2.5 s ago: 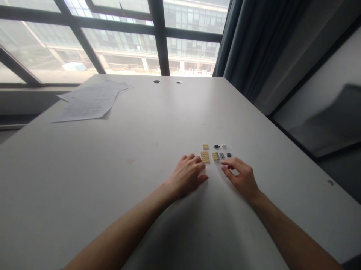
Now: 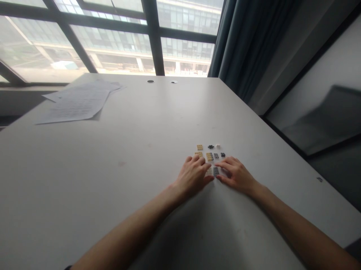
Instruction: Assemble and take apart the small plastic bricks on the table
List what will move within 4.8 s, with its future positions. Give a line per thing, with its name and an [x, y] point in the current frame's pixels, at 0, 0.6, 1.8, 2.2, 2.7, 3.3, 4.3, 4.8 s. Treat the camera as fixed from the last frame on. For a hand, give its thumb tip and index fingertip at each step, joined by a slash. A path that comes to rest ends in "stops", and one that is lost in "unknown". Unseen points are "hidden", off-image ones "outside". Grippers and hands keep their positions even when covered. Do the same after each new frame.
bunch of small plastic bricks: [209, 154] [209, 154] [209, 154] [209, 154] [209, 154] [209, 154] [139, 173] [111, 181]
left hand: [213, 177]/[210, 169] [160, 180]/[161, 176] [96, 201]/[107, 180] unknown
right hand: [218, 174]/[215, 165] [185, 191]/[183, 187] [275, 152]/[260, 150] [206, 261]/[198, 185] [186, 263]/[166, 204] [209, 190]/[218, 155] [104, 175]/[99, 162] [124, 192]/[131, 164]

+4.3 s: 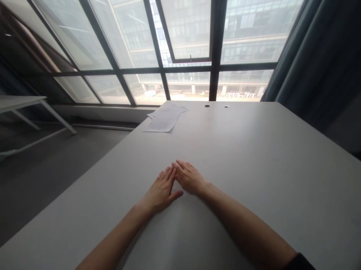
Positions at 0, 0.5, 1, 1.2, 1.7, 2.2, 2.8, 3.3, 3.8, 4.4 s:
bunch of small plastic bricks: [212, 187] [189, 183] [179, 170] [175, 169] [176, 173] [175, 170] [175, 170] [175, 170] [183, 166] [221, 171]
left hand: [183, 193]/[178, 170] [195, 203]/[192, 172] [181, 187]/[179, 163] [177, 185]/[174, 160] [182, 166]/[183, 156] [145, 199]/[157, 159] unknown
right hand: [177, 176]/[175, 164] [189, 195]/[193, 173] [179, 179]/[186, 160] [173, 178]/[179, 159] [184, 178]/[186, 165] [272, 181]/[241, 157] unknown

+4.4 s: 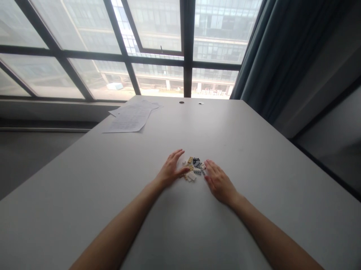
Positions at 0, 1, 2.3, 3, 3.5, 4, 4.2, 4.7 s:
left hand: [190, 170]/[187, 153] [181, 172]/[180, 169] [188, 195]/[192, 195] [185, 193]/[188, 196] [185, 195]/[190, 187] [188, 194]/[192, 187] stops
right hand: [206, 175]/[203, 162] [194, 190]/[188, 182] [191, 192]/[189, 194] [191, 197]/[191, 193] [192, 195]/[192, 184] [192, 194]/[191, 186] stops

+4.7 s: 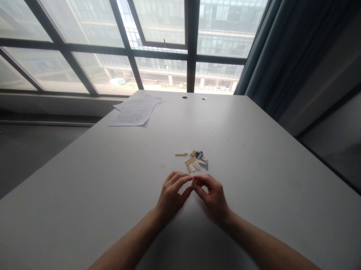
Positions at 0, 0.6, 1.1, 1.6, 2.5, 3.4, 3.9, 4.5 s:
pair of short tan bricks: [193, 182] [192, 182] [181, 180] [177, 186] [176, 185] hidden hidden hidden
short tan brick: hidden hidden hidden hidden hidden hidden [191, 167] [193, 184]
left hand: [192, 186]/[194, 180] [192, 186]/[194, 179] [181, 185]/[181, 179] [175, 191]/[176, 184] [184, 188]/[182, 178] [191, 169]/[191, 169] [192, 170]/[191, 169] [194, 185]/[196, 179]
right hand: [195, 187]/[193, 179] [194, 185]/[194, 179] [193, 188]/[193, 180] [194, 188]/[192, 180] [194, 187]/[192, 181] [196, 185]/[193, 181] [198, 181]/[196, 176] [194, 183]/[194, 188]

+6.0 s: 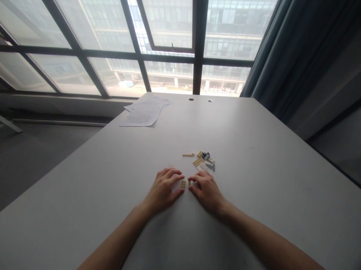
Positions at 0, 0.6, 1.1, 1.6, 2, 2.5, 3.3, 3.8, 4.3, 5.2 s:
pair of short tan bricks: [183, 184] [184, 185] [184, 185] [185, 185] [185, 185] hidden hidden hidden [186, 184] [191, 179]
long tan brick: [187, 155] [187, 155] [187, 155] [188, 155] [196, 169] [200, 183] [202, 183] [205, 189] [204, 188] [195, 200]
left hand: [182, 189]/[185, 178] [184, 187]/[184, 182] [185, 188]/[185, 180] [185, 156]/[186, 154] [192, 169]/[192, 169] [196, 184]/[198, 186] [197, 187]/[199, 188] [198, 199]/[198, 185] [187, 187]/[187, 183] [196, 210]/[197, 184]
right hand: [191, 187]/[187, 181] [186, 188]/[186, 182] [186, 189]/[187, 180] [196, 180]/[193, 176] [200, 176]/[198, 173] [204, 185]/[202, 183] [206, 185]/[207, 182] [207, 184]/[205, 180] [207, 183]/[207, 179] [198, 194]/[199, 186]

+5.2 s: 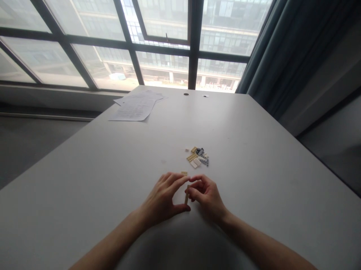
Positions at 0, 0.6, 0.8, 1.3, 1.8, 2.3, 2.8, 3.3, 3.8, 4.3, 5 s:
long tan brick: [187, 196] [186, 197] [186, 197] [181, 192] stops
long tan brick: hidden hidden hidden hidden hidden hidden hidden [191, 159] [191, 159] [193, 159] [187, 168]
left hand: [188, 205]/[189, 180] [187, 208]/[189, 188] [186, 205]/[187, 189] [182, 202]/[181, 184] [177, 176]/[179, 171] [180, 177]/[183, 174] [180, 175]/[182, 171] [179, 174]/[180, 172] [179, 173]/[180, 172] [178, 174]/[180, 172] [179, 177]/[181, 171]
right hand: [190, 190]/[191, 182] [188, 192]/[189, 183] [188, 191]/[188, 183] [192, 187]/[191, 180] [189, 179]/[187, 172] [187, 177]/[186, 173] [189, 174]/[188, 168] [190, 162]/[193, 153] [190, 162]/[192, 152] [190, 161]/[193, 152] [184, 176]/[189, 158]

